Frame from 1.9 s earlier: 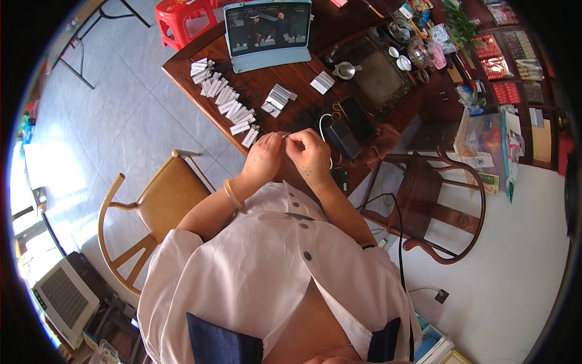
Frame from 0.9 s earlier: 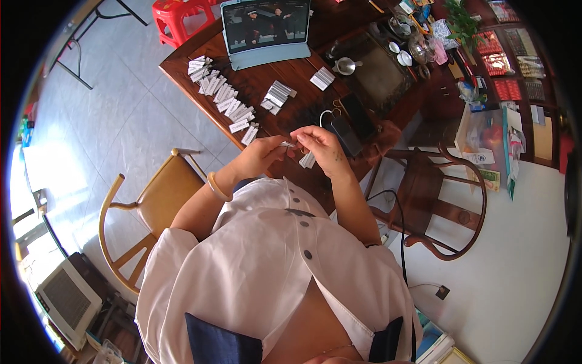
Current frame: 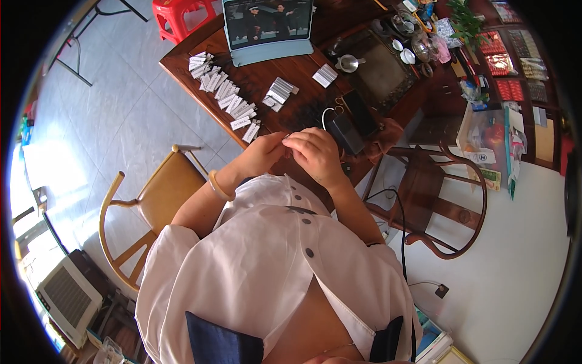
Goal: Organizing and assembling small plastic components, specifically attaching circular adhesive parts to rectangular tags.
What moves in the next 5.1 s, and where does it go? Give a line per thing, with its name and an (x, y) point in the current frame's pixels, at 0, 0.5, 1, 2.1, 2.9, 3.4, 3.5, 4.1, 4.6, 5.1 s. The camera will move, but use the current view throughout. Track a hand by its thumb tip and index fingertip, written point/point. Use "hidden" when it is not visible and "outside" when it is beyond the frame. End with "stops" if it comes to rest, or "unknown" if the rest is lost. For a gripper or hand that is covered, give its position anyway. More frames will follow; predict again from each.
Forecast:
small bundle of white tags with black string: (291, 139) (289, 135) (290, 140) (290, 144) (291, 147) (289, 147) (286, 144) (294, 148) stops
left hand: (284, 146)/(291, 146) (291, 139)/(297, 137) (290, 142)/(294, 146) (292, 146)/(294, 147) (293, 148)/(295, 150) (294, 151)/(294, 150) (290, 147)/(291, 146) (297, 153)/(299, 151) (297, 156)/(298, 158) (293, 157)/(292, 157)
right hand: (294, 147)/(289, 140) (297, 136)/(303, 128) (306, 142)/(305, 133) (300, 143)/(306, 136) (303, 144)/(300, 139) (343, 123)/(340, 121) (350, 119)/(343, 114) (342, 116)/(328, 116) (313, 141)/(299, 141) (308, 144)/(305, 146)

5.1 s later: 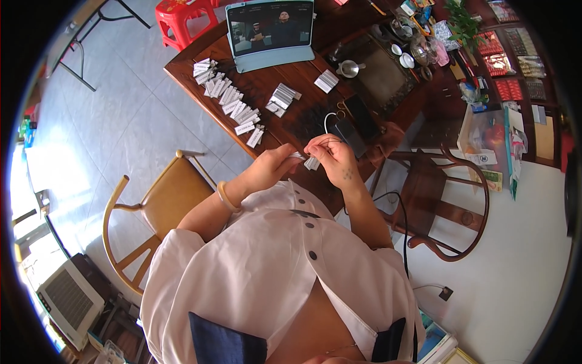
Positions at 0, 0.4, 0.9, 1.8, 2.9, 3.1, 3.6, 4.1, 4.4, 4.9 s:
left hand: (297, 160)/(295, 160) (300, 164)/(299, 156) (297, 161)/(294, 152) (295, 156)/(294, 146) (295, 158)/(292, 149) (291, 153)/(289, 145) (293, 154)/(292, 143) (301, 157)/(300, 149) stops
right hand: (312, 147)/(308, 149) (304, 158)/(307, 153) (312, 150)/(311, 147) (304, 146)/(301, 142) (305, 149)/(302, 146) (314, 141)/(311, 140) (330, 130)/(315, 126) (325, 134)/(316, 128) (322, 141)/(323, 137) (307, 161)/(310, 154)

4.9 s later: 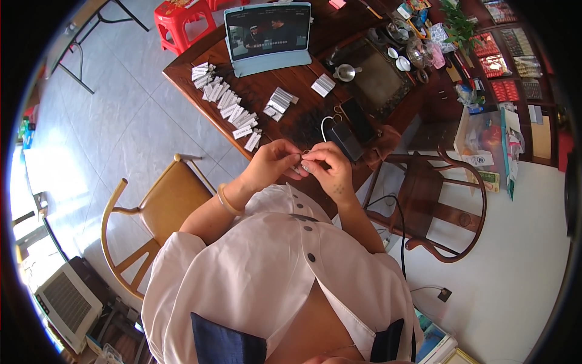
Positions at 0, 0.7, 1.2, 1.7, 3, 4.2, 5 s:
small bundle of white tags with black string: (299, 168) (305, 164) (300, 164) (299, 167) (296, 169) (263, 159) hidden
left hand: (298, 155)/(300, 154) (295, 151)/(299, 152) (298, 151)/(305, 150) (303, 156)/(306, 156) (297, 157)/(302, 160) (270, 161)/(266, 156) (262, 155)/(262, 151)
right hand: (304, 164)/(307, 158) (304, 158)/(310, 153) (316, 144)/(319, 140) (321, 143)/(321, 139) (322, 138)/(308, 141) (286, 155)/(288, 149) (289, 162)/(288, 155)

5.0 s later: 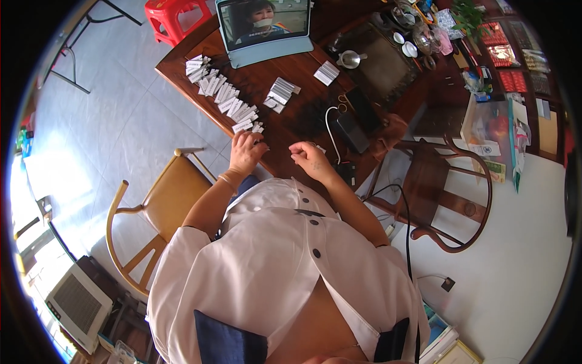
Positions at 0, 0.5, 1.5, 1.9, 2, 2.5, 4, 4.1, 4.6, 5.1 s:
pile of bundled white tags: (223, 94) (223, 94) (223, 94) (218, 90) (214, 87) (203, 77) (207, 80) stops
stack of white tags: (281, 89) (281, 89) (281, 89) (281, 89) (281, 89) (281, 89) (282, 94) (281, 93) (280, 91) (270, 122)
left hand: (264, 149)/(263, 145) (274, 157)/(274, 150) (266, 149)/(265, 145) (258, 131)/(256, 111) (254, 126)/(250, 104) (233, 104)/(231, 82) (271, 107)/(283, 90) (271, 107)/(282, 91) (270, 110)/(276, 97) (271, 129)/(262, 120)
right hand: (292, 157)/(291, 148) (286, 156)/(281, 139) (284, 148)/(285, 145) (280, 143)/(281, 139) (283, 149)/(284, 145) (297, 164)/(296, 161) (313, 169)/(314, 163) (311, 170)/(311, 163) (306, 174)/(305, 166) (300, 174)/(301, 167)

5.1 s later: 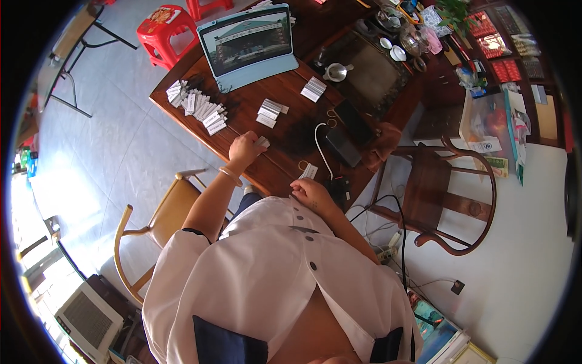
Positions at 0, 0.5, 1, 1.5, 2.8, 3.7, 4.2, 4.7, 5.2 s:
small stack of white tags: (309, 172) (309, 172) (309, 172) (309, 172) (307, 174) (308, 174) (308, 174) (280, 164) (277, 169)
left hand: (264, 150)/(255, 141) (264, 155)/(251, 135) (251, 179)/(246, 167) (252, 178)/(246, 169) (259, 175)/(264, 176) (275, 166)/(278, 169) (273, 162)/(277, 165) (288, 170)/(284, 160) (284, 175)/(283, 169)
right hand: (294, 193)/(294, 185) (282, 167)/(282, 162) (260, 159)/(276, 144) (259, 160)/(274, 144) (313, 183)/(317, 172) (309, 186)/(318, 166) (309, 184)/(319, 167) (281, 181)/(291, 160) (283, 169)/(285, 164)

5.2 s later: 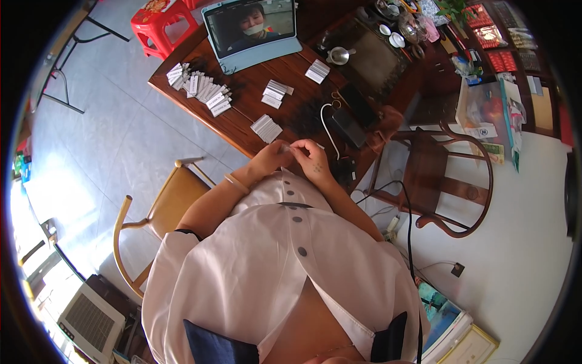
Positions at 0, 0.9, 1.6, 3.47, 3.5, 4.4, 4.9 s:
small stack of white tags: (286, 148) (272, 132) (271, 133) (275, 127) (275, 127) (282, 126) hidden
yellow rubber band: hidden (309, 144) hidden (335, 102) stops
left hand: (292, 155)/(290, 149) (276, 138)/(280, 142) (264, 139)/(267, 144) (288, 135)/(282, 131) (287, 133)/(283, 130) (285, 133)/(286, 131) (282, 132)/(285, 120)
right hand: (291, 149)/(293, 144) (299, 148)/(306, 132) (303, 143)/(307, 140) (294, 141)/(295, 136) (295, 140)/(296, 135) (290, 126)/(294, 125) (288, 126)/(293, 123)

